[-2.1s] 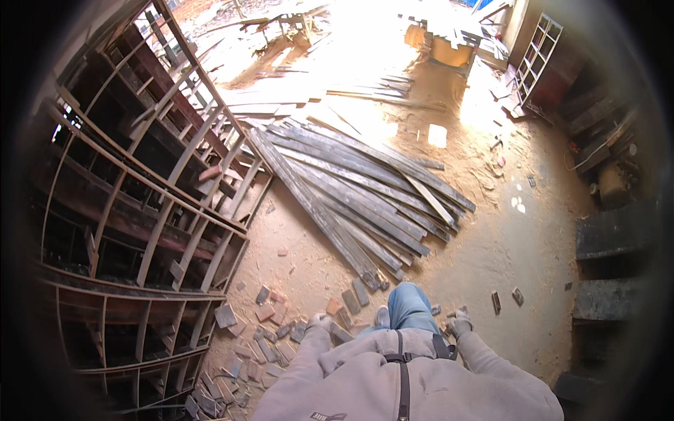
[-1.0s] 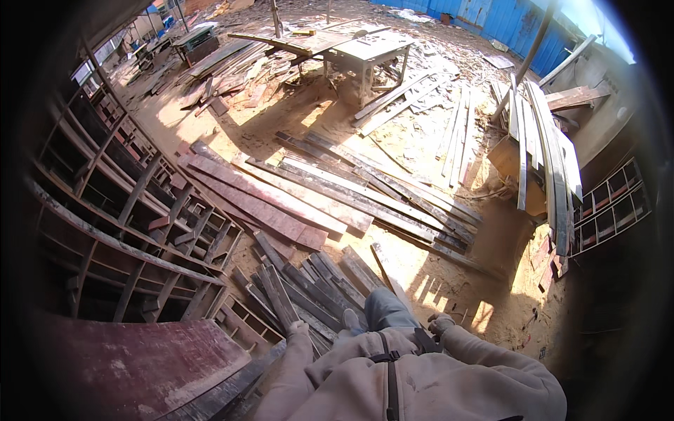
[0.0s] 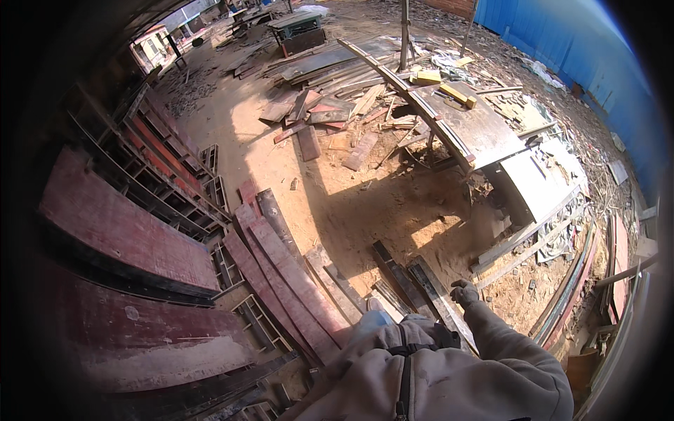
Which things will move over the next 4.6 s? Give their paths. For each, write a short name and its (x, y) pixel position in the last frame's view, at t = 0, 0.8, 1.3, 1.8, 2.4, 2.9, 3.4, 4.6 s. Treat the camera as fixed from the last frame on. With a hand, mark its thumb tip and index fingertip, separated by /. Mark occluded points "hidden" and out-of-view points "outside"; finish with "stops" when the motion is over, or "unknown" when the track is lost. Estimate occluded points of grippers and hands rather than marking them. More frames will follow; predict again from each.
wooden stop block: (457, 96) (457, 96) (457, 96) (457, 96) (438, 73) (343, 41) (327, 48) (385, 48)
metal C-clamp: hidden (456, 102) (456, 102) (457, 104) (425, 81) (351, 51) (333, 60) (391, 69)
sliding saw table with ruler fence: (469, 126) (469, 126) (456, 97) (459, 105) stops
left hand: (347, 350)/(345, 349) (306, 158)/(306, 160) (327, 70)/(326, 71) (432, 68)/(437, 65) (422, 59)/(426, 66) (341, 39)/(348, 43) (323, 44)/(332, 49) (374, 46)/(376, 50)
right hand: (456, 292)/(451, 289) (363, 87)/(364, 92) (406, 74)/(410, 80) (448, 90)/(453, 95) (415, 69)/(420, 71) (354, 43)/(354, 47) (338, 53)/(343, 54) (382, 61)/(385, 66)

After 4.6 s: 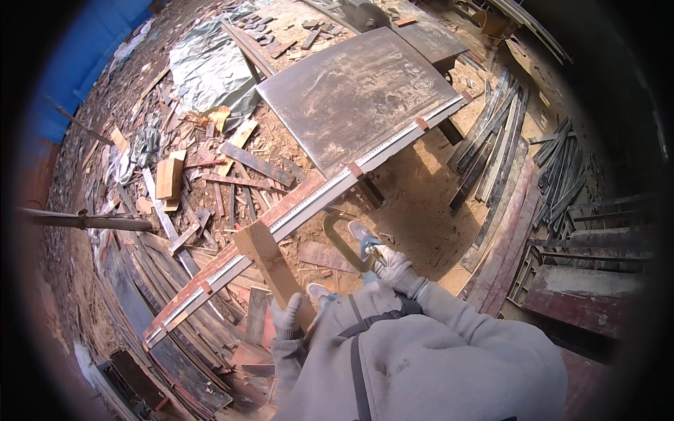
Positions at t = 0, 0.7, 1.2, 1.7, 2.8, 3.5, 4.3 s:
wooden stop block: (274, 272) (252, 303) (292, 217) (319, 285) (158, 345) (182, 298) (180, 302)
metal C-clamp: (343, 240) (322, 233) (392, 208) (402, 197) (220, 353) (227, 347) (203, 307)
left hand: (299, 301)/(296, 293) (274, 314)/(265, 308) (301, 248)/(291, 237) (334, 309)/(315, 304) (161, 352)/(155, 344) (182, 307)/(178, 297) (180, 306)/(177, 299)
right hand: (369, 263)/(370, 252) (341, 250)/(344, 235) (400, 235)/(406, 223) (417, 221)/(420, 218) (216, 364)/(220, 361) (221, 361)/(224, 354) (206, 326)/(209, 320)

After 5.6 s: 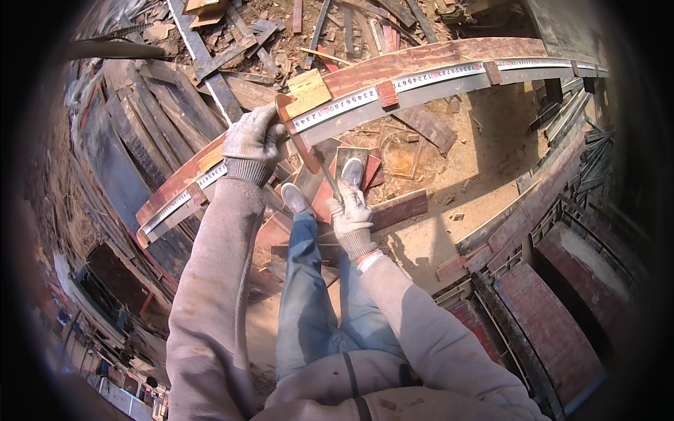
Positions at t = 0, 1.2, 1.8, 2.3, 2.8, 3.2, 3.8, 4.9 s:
wooden stop block: (269, 119) (267, 123) (266, 125) (264, 123) (261, 126) (265, 114) (299, 83) (316, 72)
metal C-clamp: (302, 142) (310, 146) (309, 148) (309, 146) (306, 149) (313, 140) (302, 136) (325, 117)
left hand: (278, 123)/(279, 105) (280, 128)/(279, 107) (278, 127)/(278, 106) (278, 126)/(276, 107) (274, 131)/(274, 110) (278, 124)/(279, 103) (299, 102)/(289, 88) (308, 85)/(291, 75)
right hand: (330, 198)/(340, 182) (350, 193)/(333, 207) (349, 197)/(339, 195) (353, 197)/(341, 192) (344, 193)/(333, 193) (347, 188)/(334, 192) (350, 174)/(332, 186) (352, 149)/(342, 172)

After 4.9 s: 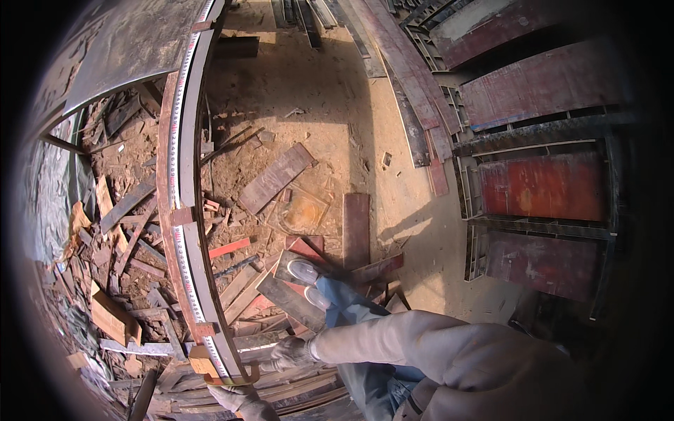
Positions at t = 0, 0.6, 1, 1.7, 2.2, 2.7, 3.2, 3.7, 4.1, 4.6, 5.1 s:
wooden stop block: (209, 370) (209, 373) (226, 397) stops
metal C-clamp: (240, 377) (277, 420) hidden hidden hidden hidden hidden hidden hidden hidden hidden
long pale plywood plank: hidden (366, 26) (366, 26) (366, 26) (366, 26) (375, 44) outside outside outside outside outside
left hand: (217, 375)/(209, 369) (212, 374)/(201, 368) (262, 343)/(259, 329) (402, 100)/(396, 100) (413, 47)/(412, 48) (400, 44)/(399, 44) (429, 24)/(421, 30) outside outside outside unknown
right hand: (267, 368)/(285, 367) (276, 375)/(275, 361) (420, 268)/(414, 266) (481, 111)/(477, 116) (425, 58)/(422, 59) (394, 56)/(395, 58) (441, 2)/(445, 5) outside outside outside outside

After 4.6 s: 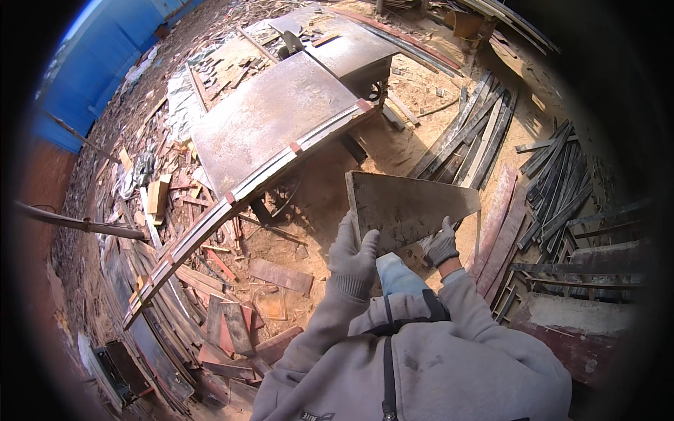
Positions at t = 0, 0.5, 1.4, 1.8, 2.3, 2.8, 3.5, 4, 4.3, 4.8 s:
long pale plywood plank: (411, 208) (354, 155) (262, 135) (246, 149) (282, 117) (290, 108) (277, 88) (252, 68) (248, 65) (252, 72)
sliding saw table with ruler fence: (274, 121) (274, 121) (274, 121) (274, 121) (274, 121) (274, 121) (260, 88) (244, 70) (241, 65) (245, 70)
left hand: (376, 229)/(358, 206) (224, 172)/(226, 166) (224, 108)/(221, 117) (202, 152)/(202, 158) (229, 158)/(225, 150) (236, 161)/(228, 149) (226, 133)/(215, 127) (213, 106)/(204, 100) (210, 100)/(202, 96) (212, 111)/(204, 105)
right hand: (446, 215)/(430, 213) (433, 150)/(417, 151) (349, 46)/(343, 51) (325, 94)/(324, 103) (294, 116)/(297, 124) (314, 103)/(321, 106) (281, 97)/(285, 93) (259, 69)/(264, 69) (255, 65)/(259, 65) (267, 65)/(270, 65)

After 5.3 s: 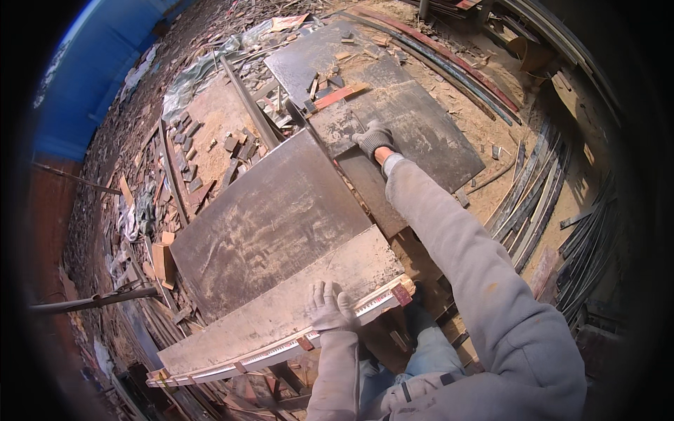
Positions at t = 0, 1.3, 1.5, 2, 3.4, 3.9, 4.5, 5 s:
long pale plywood plank: (295, 308) (295, 329) (289, 317) (261, 271) (320, 369) (320, 369) (320, 369) hidden
sliding saw table with ruler fence: (274, 237) (271, 254) (265, 242) (245, 206) (297, 294) stops
square plywood offcut: (337, 128) (359, 225) (352, 214) (319, 166) (387, 269) (348, 313) (515, 310) (614, 355)
narrow plywood strip: hidden hidden hidden hidden (416, 267) (430, 275) hidden hidden
left hand: (342, 297)/(324, 285) (366, 258)/(356, 251) (358, 245)/(349, 239) (322, 193)/(318, 189) (397, 283)/(390, 280) (341, 321)/(356, 312) (485, 298)/(474, 289) (524, 333)/(519, 319)
right hand: (359, 136)/(371, 130) (409, 309)/(421, 320) (389, 309)/(397, 322) (358, 257)/(367, 273) (414, 296)/(431, 288) (446, 302)/(463, 283) (525, 311)/(513, 311) (602, 362)/(598, 357)

